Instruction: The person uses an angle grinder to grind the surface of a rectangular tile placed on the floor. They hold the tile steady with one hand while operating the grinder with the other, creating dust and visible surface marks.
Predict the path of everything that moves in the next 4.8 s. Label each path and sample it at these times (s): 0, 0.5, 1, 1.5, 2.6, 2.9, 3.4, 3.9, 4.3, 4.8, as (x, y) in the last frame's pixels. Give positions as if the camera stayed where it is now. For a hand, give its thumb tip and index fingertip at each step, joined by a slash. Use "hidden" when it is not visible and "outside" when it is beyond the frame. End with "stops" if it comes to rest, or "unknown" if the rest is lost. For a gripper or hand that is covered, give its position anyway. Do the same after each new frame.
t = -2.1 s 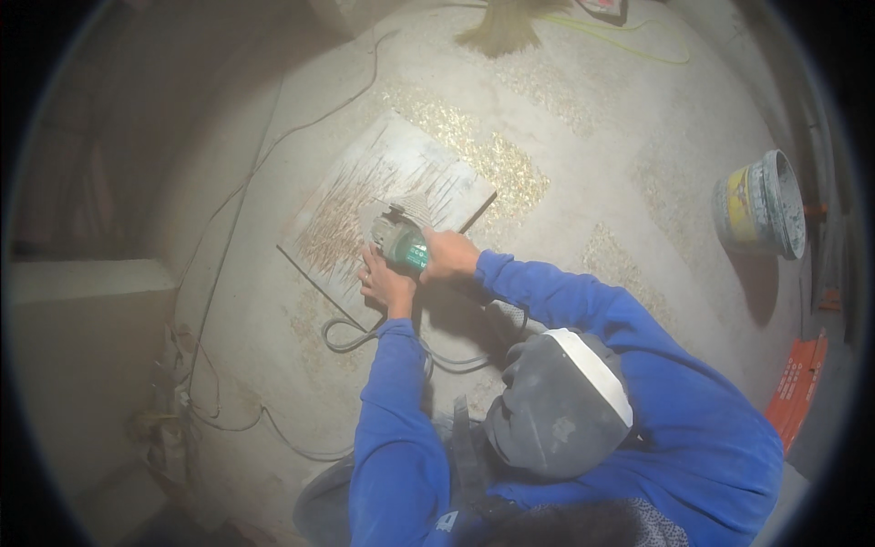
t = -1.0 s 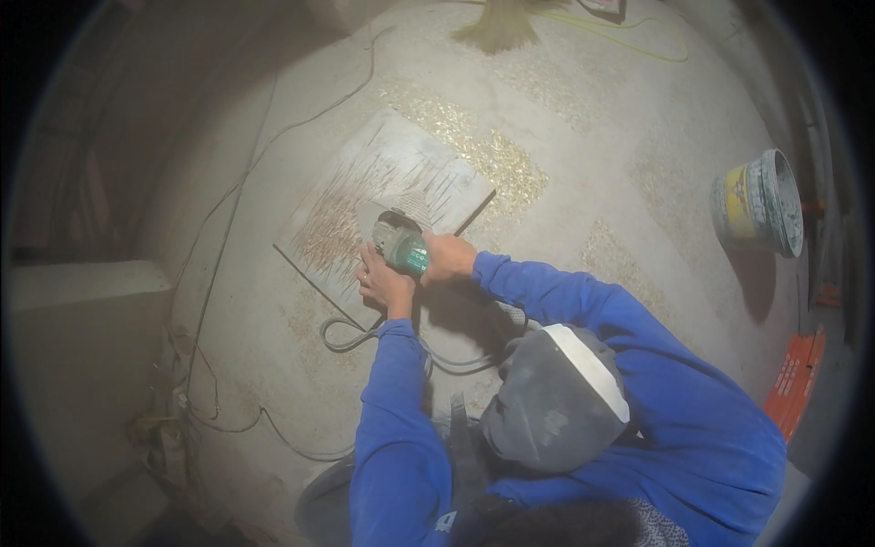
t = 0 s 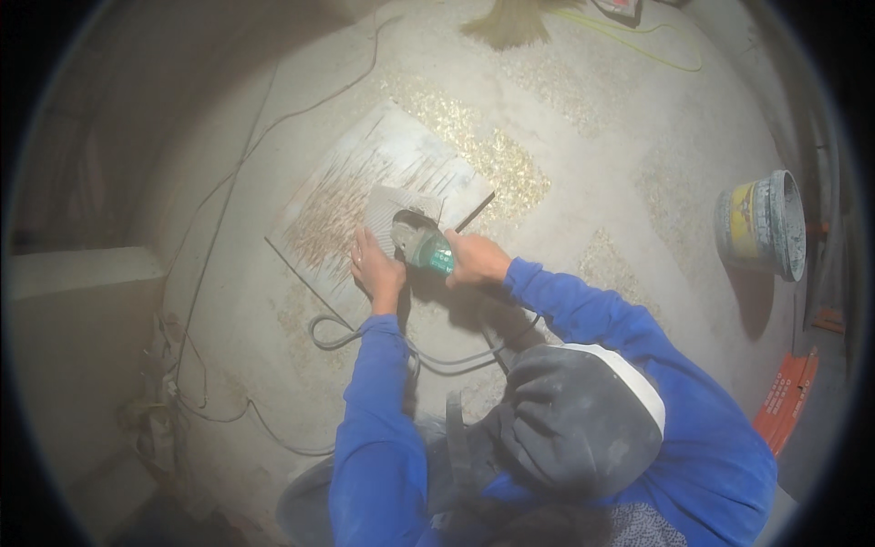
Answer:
green angle grinder: (431, 250) (427, 248) (431, 245) (428, 243) (429, 248) (430, 250) (430, 250) (433, 245) (431, 245) (477, 221)
left hand: (391, 258)/(365, 230) (395, 260)/(366, 229) (394, 259)/(366, 229) (396, 258)/(365, 230) (394, 258)/(365, 230) (392, 259)/(363, 230) (392, 259)/(364, 230) (399, 256)/(365, 229) (398, 257)/(365, 229) (432, 271)/(394, 230)
right hand: (451, 282)/(454, 243) (445, 280)/(451, 242) (448, 278)/(453, 239) (444, 276)/(451, 239) (448, 282)/(452, 245) (449, 285)/(453, 248) (446, 283)/(452, 244) (452, 278)/(459, 241) (451, 279)/(458, 242) (484, 262)/(485, 220)

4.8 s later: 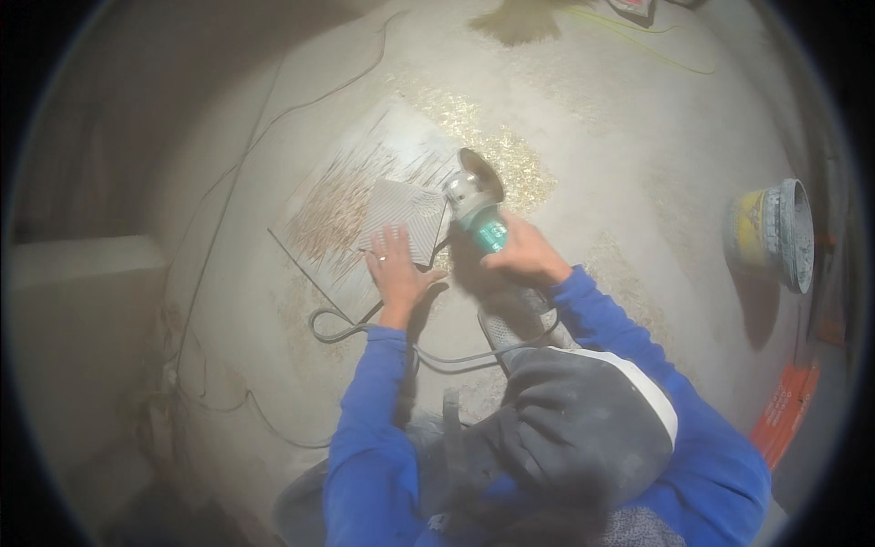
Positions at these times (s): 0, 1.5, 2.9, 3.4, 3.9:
green angle grinder: (481, 219) (498, 221) (435, 254) (425, 255) (423, 255)
small gray tile with ribbed back: (402, 222) (346, 199) (372, 233) (373, 228) (375, 225)
left hand: (435, 268)/(397, 225) (330, 234)/(334, 212) (382, 285)/(345, 252) (382, 274)/(339, 245) (384, 272)/(340, 242)
right hand: (487, 261)/(490, 218) (503, 262)/(501, 226) (466, 283)/(461, 245) (452, 286)/(452, 247) (449, 289)/(450, 248)

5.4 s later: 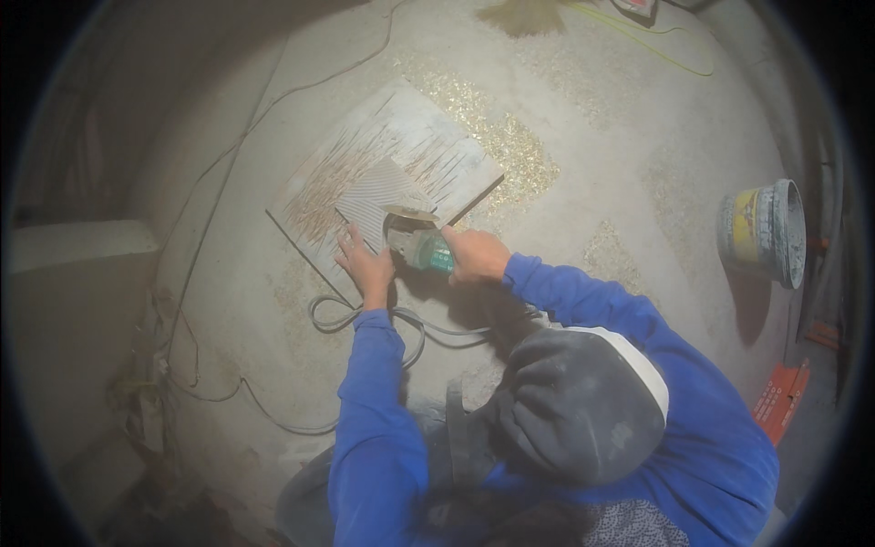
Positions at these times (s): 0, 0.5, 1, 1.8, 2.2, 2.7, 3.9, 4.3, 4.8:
green angle grinder: (428, 249) (428, 243) (427, 243) (482, 260) (498, 249) (504, 244) (444, 237) stops
small gray tile with ribbed back: (384, 206) (386, 204) (386, 205) (386, 201) (362, 192) (339, 160) (389, 202) stops
left hand: (386, 248)/(351, 224) (391, 248)/(353, 222) (391, 247)/(352, 223) (398, 247)/(373, 205) (358, 218)/(351, 202) (301, 159)/(298, 153) (397, 245)/(362, 223) stops
right hand: (454, 280)/(453, 243) (455, 274)/(454, 238) (453, 275)/(453, 238) (497, 296)/(497, 257) (508, 291)/(511, 251) (512, 287)/(512, 247) (472, 266)/(468, 229) stops

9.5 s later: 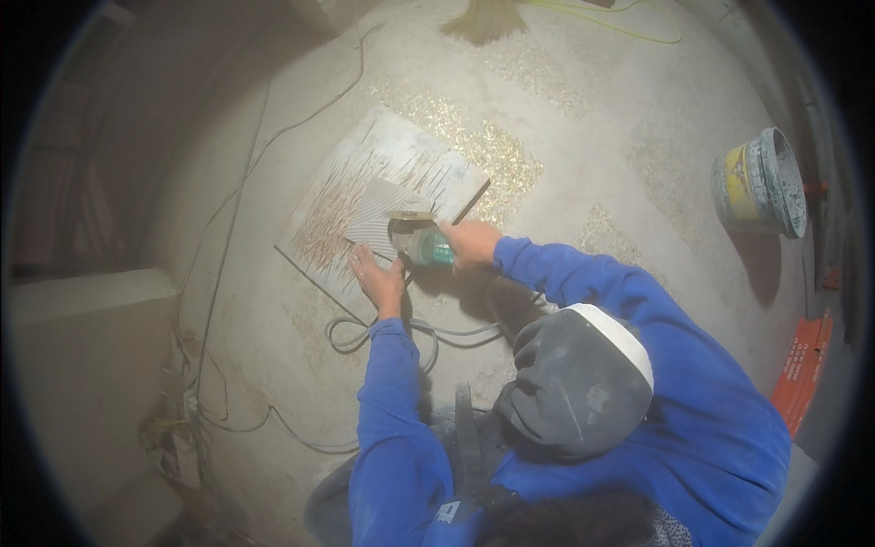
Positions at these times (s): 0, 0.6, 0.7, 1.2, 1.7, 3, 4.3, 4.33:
green angle grinder: (429, 245) (430, 243) (433, 246) (433, 243) (439, 247) (434, 245) (443, 260) (444, 260)
small gray tile with ribbed back: (387, 220) (387, 219) (387, 219) (387, 219) (388, 213) (386, 210) (392, 204) (393, 203)
left hand: (398, 261)/(362, 243) (399, 261)/(362, 243) (399, 261)/(362, 243) (397, 259)/(361, 242) (396, 255)/(358, 230) (392, 249)/(356, 227) (381, 241)/(359, 210) (382, 240)/(359, 210)

